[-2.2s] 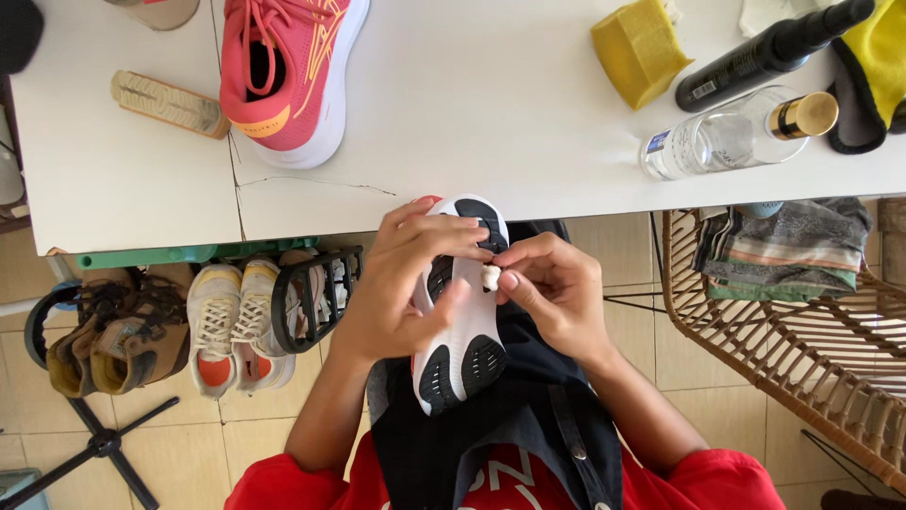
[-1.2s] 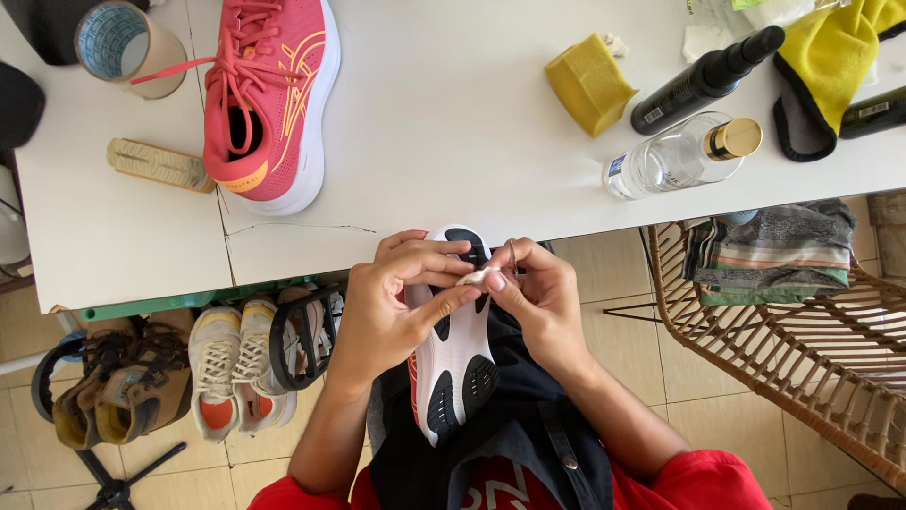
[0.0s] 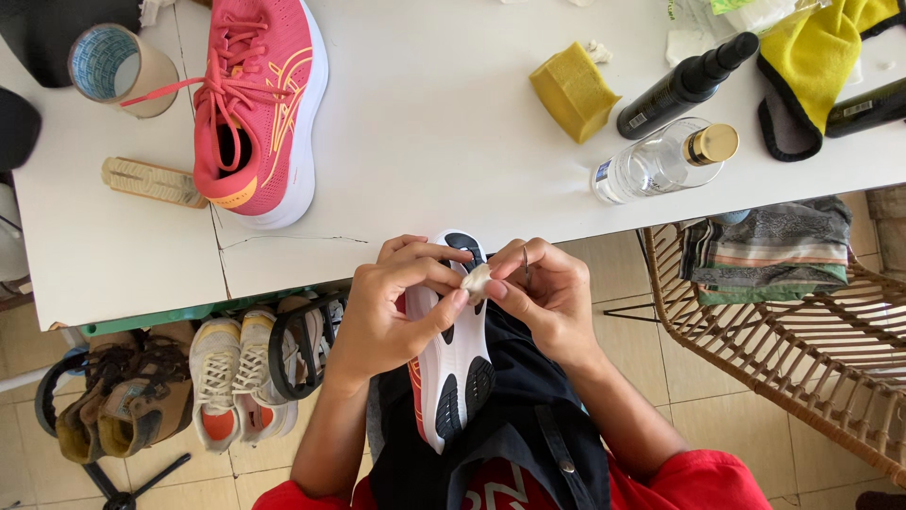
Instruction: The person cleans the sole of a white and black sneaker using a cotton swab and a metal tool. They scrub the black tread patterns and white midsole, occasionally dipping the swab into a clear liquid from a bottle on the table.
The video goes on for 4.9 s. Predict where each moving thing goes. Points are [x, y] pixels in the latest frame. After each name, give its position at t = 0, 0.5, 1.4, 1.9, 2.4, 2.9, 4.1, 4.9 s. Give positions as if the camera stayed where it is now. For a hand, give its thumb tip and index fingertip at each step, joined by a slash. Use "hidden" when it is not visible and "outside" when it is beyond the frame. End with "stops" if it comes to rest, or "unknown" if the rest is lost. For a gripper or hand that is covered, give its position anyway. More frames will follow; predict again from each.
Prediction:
pink sneaker with white and black sole: [449, 344] [448, 344] [451, 343] [449, 326] [446, 311] stops
small white cotton swab: [476, 279] [474, 276] [491, 272] [508, 240] [516, 231] [516, 226] [530, 224] [523, 227]
thin metal pick: [525, 264] [519, 265] [516, 263] [542, 234] [556, 224] [597, 225] [607, 227] hidden
left hand: [469, 294]/[469, 295] [462, 286]/[467, 290] [483, 273]/[487, 262] [505, 248]/[513, 231] [507, 230]/[510, 214] [517, 240]/[513, 223] [525, 229]/[524, 232] [533, 239]/[536, 217]
right hand: [487, 283]/[493, 276] [482, 283]/[485, 278] [483, 280]/[489, 267] [515, 244]/[504, 242] [512, 228]/[515, 223] [551, 224]/[540, 211] [544, 225]/[554, 221] [528, 228]/[522, 221]

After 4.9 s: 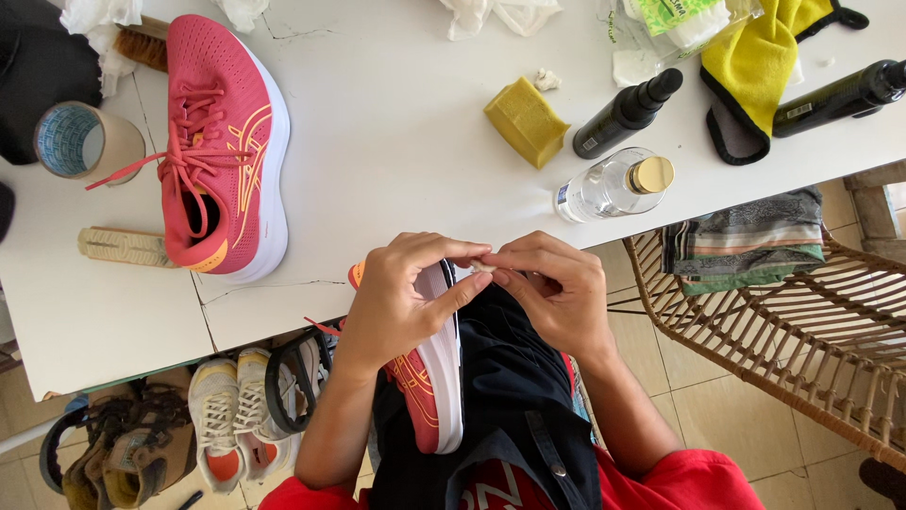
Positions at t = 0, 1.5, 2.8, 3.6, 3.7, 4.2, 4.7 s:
small white cotton swab: [483, 265] [562, 250] [546, 223] [553, 226] [553, 226] [557, 249] [568, 259]
clear glass bottle: [607, 188] [607, 188] [620, 196] [649, 220] [648, 221] [640, 214] [676, 146]
left hand: [491, 278]/[492, 256] [563, 259]/[565, 251] [541, 226]/[547, 213] [554, 242]/[548, 214] [555, 243]/[547, 215] [568, 260]/[571, 243] [569, 263]/[572, 229]
right hand: [489, 263]/[482, 257] [592, 210]/[708, 166] [571, 214]/[647, 155] [617, 230]/[575, 203] [613, 234]/[574, 206] [615, 227]/[658, 179] [646, 166]/[757, 149]

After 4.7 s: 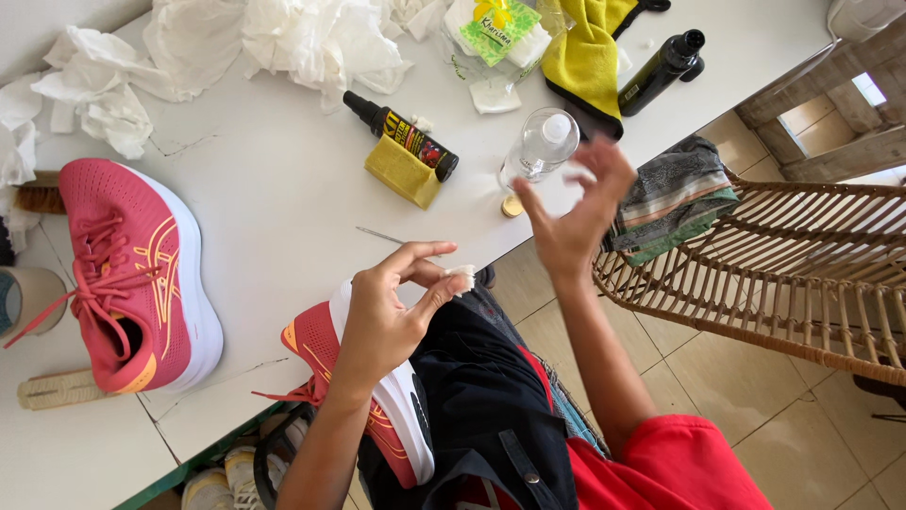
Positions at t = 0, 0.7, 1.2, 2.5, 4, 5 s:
pink sneaker with white and black sole: [374, 385] [372, 380] [371, 390] [366, 424] [380, 393] [379, 389]
small white cotton swab: [462, 278] [473, 311] [401, 337] [284, 429] [379, 426] [382, 424]
thin metal pick: [388, 238] [388, 238] [388, 238] [401, 331] [372, 361] [378, 352]
gold bottle cap: [511, 205] [555, 123] [564, 121] [564, 121] [564, 121] hidden
left hand: [463, 281]/[458, 250] [466, 311]/[462, 311] [398, 336]/[396, 335] [274, 431]/[282, 420] [382, 421]/[380, 420] [385, 419]/[385, 421]
right hand: [515, 176]/[597, 137] [545, 130]/[556, 115] [448, 245]/[452, 233] [432, 343]/[431, 328] [378, 362]/[411, 355] [365, 364]/[402, 353]

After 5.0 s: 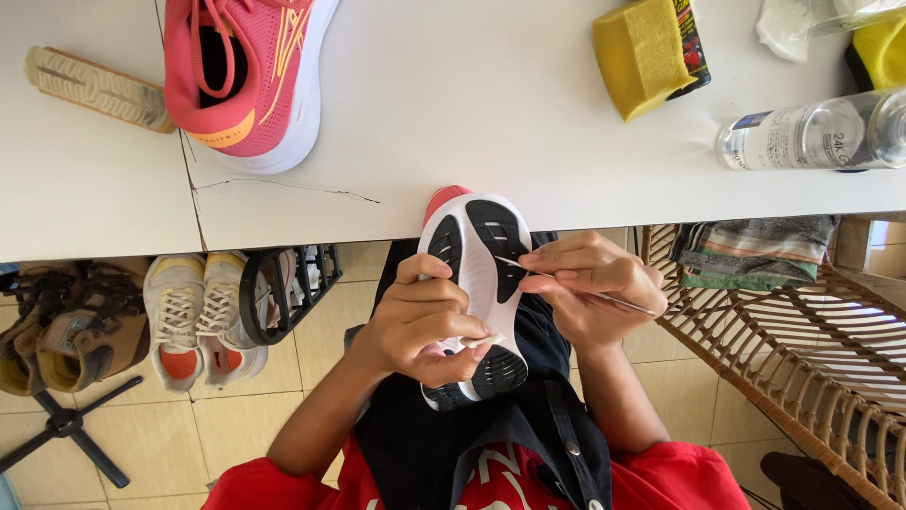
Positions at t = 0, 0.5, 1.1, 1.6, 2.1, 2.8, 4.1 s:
small white cotton swab: [478, 341] [481, 341] [485, 340] [483, 339] [496, 340] [506, 342] [512, 337]
thin metal pick: [575, 285] [585, 285] [579, 240] [593, 265] [590, 291] [593, 302] [583, 281]
left hand: [486, 340]/[480, 339] [489, 337]/[480, 339] [496, 337]/[485, 339] [493, 336]/[484, 338] [500, 336]/[494, 337] [506, 335]/[500, 336] [513, 330]/[507, 332]
right hand: [518, 279]/[560, 288] [526, 268]/[565, 283] [526, 250]/[562, 250] [556, 257]/[581, 268] [523, 272]/[560, 290] [528, 279]/[569, 297] [542, 272]/[554, 294]

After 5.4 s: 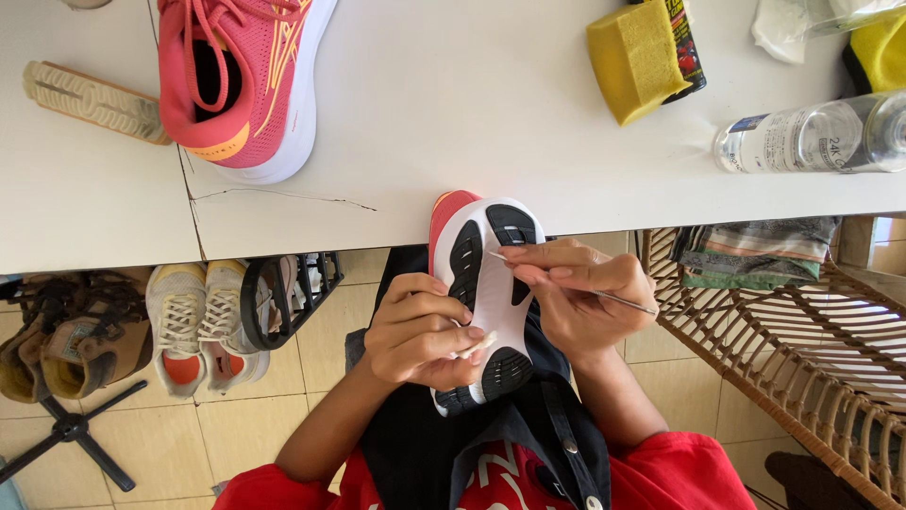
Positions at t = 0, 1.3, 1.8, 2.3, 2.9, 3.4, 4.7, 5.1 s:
small white cotton swab: [478, 344] [491, 339] [495, 336] [496, 337] [509, 320] [518, 301] [491, 304] [487, 319]
thin metal pick: [573, 283] [585, 257] [574, 269] [562, 270] [606, 294] [582, 301] [576, 334] [554, 323]
left hand: [484, 345]/[479, 339] [500, 333]/[498, 328] [499, 332]/[500, 328] [501, 334]/[501, 329] [509, 329]/[498, 313] [487, 315]/[474, 326] [483, 318]/[485, 304] [473, 320]/[481, 312]
right hand: [513, 267]/[555, 284] [534, 241]/[571, 254] [518, 260]/[558, 270] [504, 266]/[545, 271] [560, 308]/[543, 290] [521, 299]/[524, 289] [547, 334]/[555, 322] [522, 333]/[553, 339]

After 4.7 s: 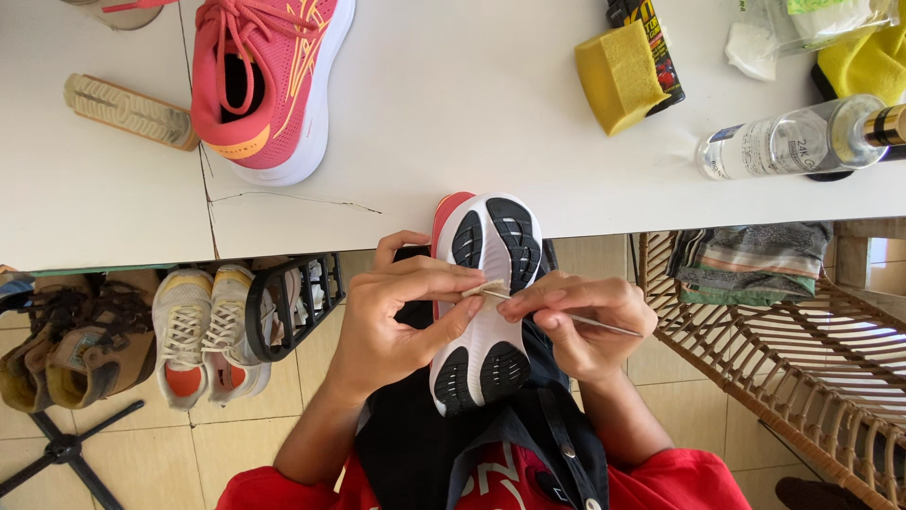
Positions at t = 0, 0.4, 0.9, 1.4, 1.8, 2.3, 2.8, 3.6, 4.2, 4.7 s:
pink sneaker with white and black sole: [483, 302] [482, 302] [485, 302] [481, 302] [491, 292] [496, 290] [496, 292] [501, 290] [501, 301] [501, 297]
small white cotton swab: [487, 289] [484, 305] [485, 304] [490, 279] [478, 248] [503, 238] [503, 239] [501, 253] [534, 243] [538, 241]
thin metal pick: [566, 315] [546, 309] [550, 311] [557, 288] [548, 251] [575, 234] [573, 241] [571, 248] hidden hidden
left hand: [480, 303]/[481, 289] [470, 305]/[478, 297] [484, 306]/[479, 305] [494, 298]/[441, 202] [491, 304]/[475, 197] [504, 301]/[484, 201] [502, 300]/[484, 202] [509, 297]/[488, 198] [506, 309]/[490, 199] [505, 306]/[489, 198]
right hand: [539, 314]/[547, 306] [517, 319]/[546, 324] [481, 331]/[491, 295] [501, 272]/[490, 282] [520, 244]/[493, 257] [538, 232]/[510, 235] [543, 231]/[507, 233] [540, 249]/[509, 251] [582, 230]/[543, 253] [580, 226]/[547, 250]

